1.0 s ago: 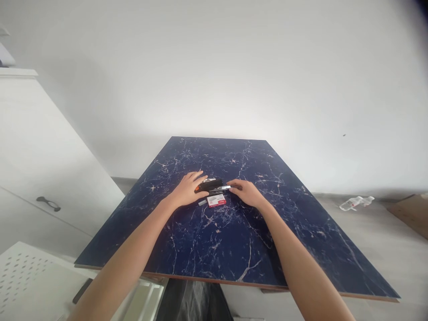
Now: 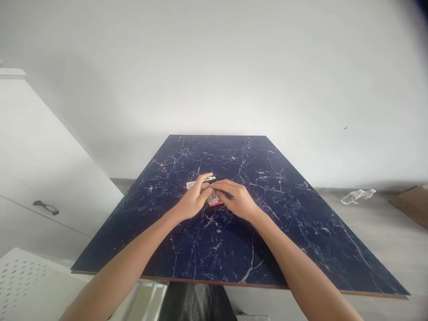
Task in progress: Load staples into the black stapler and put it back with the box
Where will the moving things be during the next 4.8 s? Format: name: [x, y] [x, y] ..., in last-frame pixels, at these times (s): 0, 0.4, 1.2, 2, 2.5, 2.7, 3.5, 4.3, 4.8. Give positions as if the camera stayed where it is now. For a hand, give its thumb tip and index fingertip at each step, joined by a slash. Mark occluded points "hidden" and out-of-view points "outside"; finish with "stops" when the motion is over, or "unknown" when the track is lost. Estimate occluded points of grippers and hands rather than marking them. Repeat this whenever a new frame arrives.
left hand: [213, 188]/[215, 180] [215, 191]/[216, 175] [206, 188]/[209, 179] [198, 193]/[200, 183] [204, 190]/[207, 178] [204, 190]/[207, 178] stops
right hand: [220, 191]/[208, 186] [218, 195]/[211, 193] [235, 185]/[231, 182] [232, 186]/[228, 183] [232, 189]/[226, 187] [232, 189]/[226, 191] [233, 185]/[234, 185] [243, 189]/[240, 188] [229, 195]/[229, 172]

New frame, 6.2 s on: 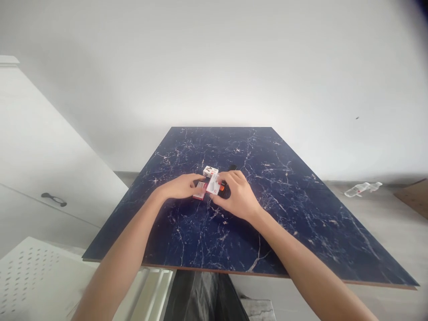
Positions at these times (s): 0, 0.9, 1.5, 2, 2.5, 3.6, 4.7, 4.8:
black stapler with orange button: [227, 178] [225, 180] [223, 180] [223, 180] [223, 180] [315, 168] [316, 174] [316, 174]
red and white staple box: [214, 185] [213, 187] [214, 186] [214, 186] [213, 185] [302, 175] [304, 179] [304, 179]
red and white staple box: [200, 190] [213, 196] [213, 194] [213, 195] [214, 195] hidden [305, 187] [305, 187]
small white box with black picture: [211, 172] [211, 172] [211, 172] [211, 171] [213, 173] [303, 166] [295, 168] [295, 168]
left hand: [205, 188]/[207, 177] [214, 199]/[219, 177] [218, 194]/[220, 176] [206, 177]/[213, 170] [215, 192]/[215, 168] [311, 192]/[304, 158] [228, 194]/[233, 188] [228, 194]/[233, 188]
right hand: [214, 194]/[216, 186] [225, 184]/[228, 166] [226, 185]/[226, 176] [226, 185]/[225, 175] [225, 185]/[224, 175] [312, 174]/[318, 168] [226, 203]/[219, 179] [226, 202]/[219, 179]

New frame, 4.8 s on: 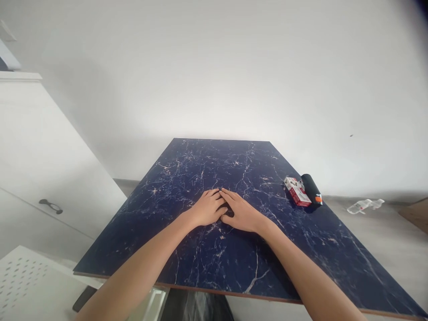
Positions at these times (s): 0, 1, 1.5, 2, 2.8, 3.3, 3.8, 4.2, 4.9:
black stapler with orange button: [312, 190] [312, 190] [312, 190] [312, 190] [312, 190] [312, 190] [312, 190] [275, 179] [171, 180]
red and white staple box: [300, 194] [300, 194] [300, 194] [300, 194] [300, 194] [300, 194] [300, 194] [265, 187] [165, 188]
red and white staple box: [302, 202] [302, 202] [302, 202] [302, 202] [302, 202] [302, 202] [302, 202] [266, 196] [164, 196]
small white box with black picture: [291, 183] [291, 183] [291, 183] [291, 183] [291, 183] [291, 183] [291, 183] [260, 178] [165, 174]

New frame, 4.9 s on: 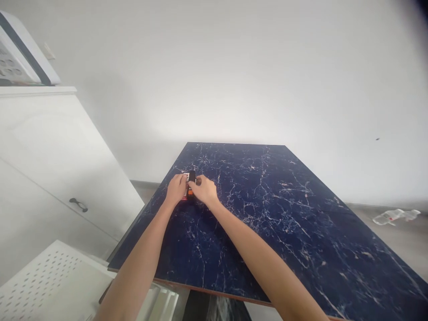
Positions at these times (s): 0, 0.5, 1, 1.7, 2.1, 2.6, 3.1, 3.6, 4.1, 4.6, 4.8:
black stapler with orange button: [191, 183] [194, 182] [200, 180] [201, 177] [198, 176] [204, 176] [207, 178] [205, 179] [204, 180] [198, 182] [197, 182]
left hand: [185, 175]/[190, 176] [191, 178]/[192, 177] [195, 187]/[200, 173] [194, 181]/[205, 178] [194, 180]/[205, 178] [194, 180]/[202, 172] [204, 183]/[205, 174] [205, 184]/[203, 174] [201, 185]/[201, 175] [187, 182]/[187, 177] [185, 189]/[182, 180]
right hand: [193, 181]/[196, 178] [197, 182]/[192, 176] [206, 171]/[203, 170] [208, 172]/[210, 171] [207, 174]/[207, 171] [214, 176]/[210, 171] [220, 174]/[215, 169] [219, 178]/[214, 172] [213, 180]/[205, 175] [209, 182]/[205, 178] [209, 184]/[207, 182]

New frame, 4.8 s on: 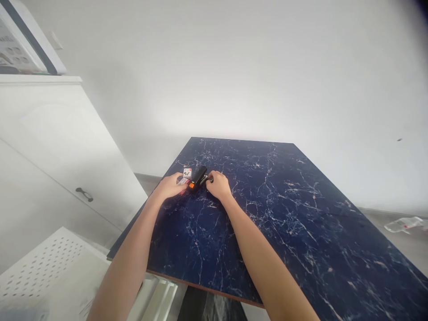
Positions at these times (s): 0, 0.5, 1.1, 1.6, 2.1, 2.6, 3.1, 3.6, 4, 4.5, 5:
red and white staple box: [183, 181] [181, 185] [181, 185] [206, 192] [202, 198] [203, 193] [199, 192] [195, 190] stops
left hand: [186, 184]/[183, 175] [177, 178]/[173, 178] [176, 177]/[173, 173] [208, 189]/[208, 185] [192, 174]/[195, 172] [193, 179]/[192, 170] [205, 193]/[215, 191] [259, 207]/[261, 206] [257, 213]/[260, 211] [225, 178]/[227, 177] [199, 173]/[196, 168]
right hand: [211, 181]/[208, 179] [203, 187]/[205, 184] [199, 188]/[200, 183] [220, 176]/[215, 172] [204, 188]/[204, 180] [195, 193]/[198, 178] [266, 193]/[262, 187] [250, 221]/[244, 190] [250, 225]/[243, 193] [260, 198]/[256, 184] [256, 201]/[251, 191]

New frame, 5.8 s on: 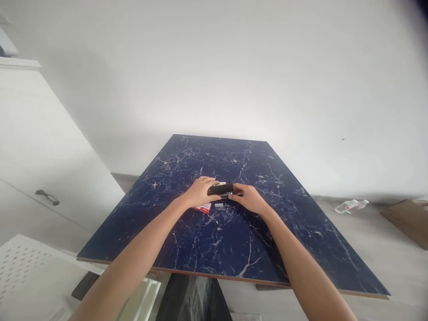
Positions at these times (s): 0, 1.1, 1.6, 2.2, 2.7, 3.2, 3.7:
red and white staple box: hidden [204, 184] [202, 180] [202, 182] [201, 183] [203, 202] [204, 203]
silver strip of staples: [219, 205] [219, 205] [219, 205] [228, 200] [238, 188] stops
left hand: [221, 196]/[219, 180] [202, 184]/[206, 180] [200, 185]/[202, 178] [197, 211]/[200, 202] [199, 186]/[203, 179] [196, 210]/[203, 201] [199, 211]/[205, 200]
right hand: [231, 195]/[232, 194] [229, 200]/[230, 200] [235, 190]/[231, 186] [228, 204]/[229, 206] [236, 191]/[238, 191] [234, 195]/[235, 194] [236, 192]/[233, 191]

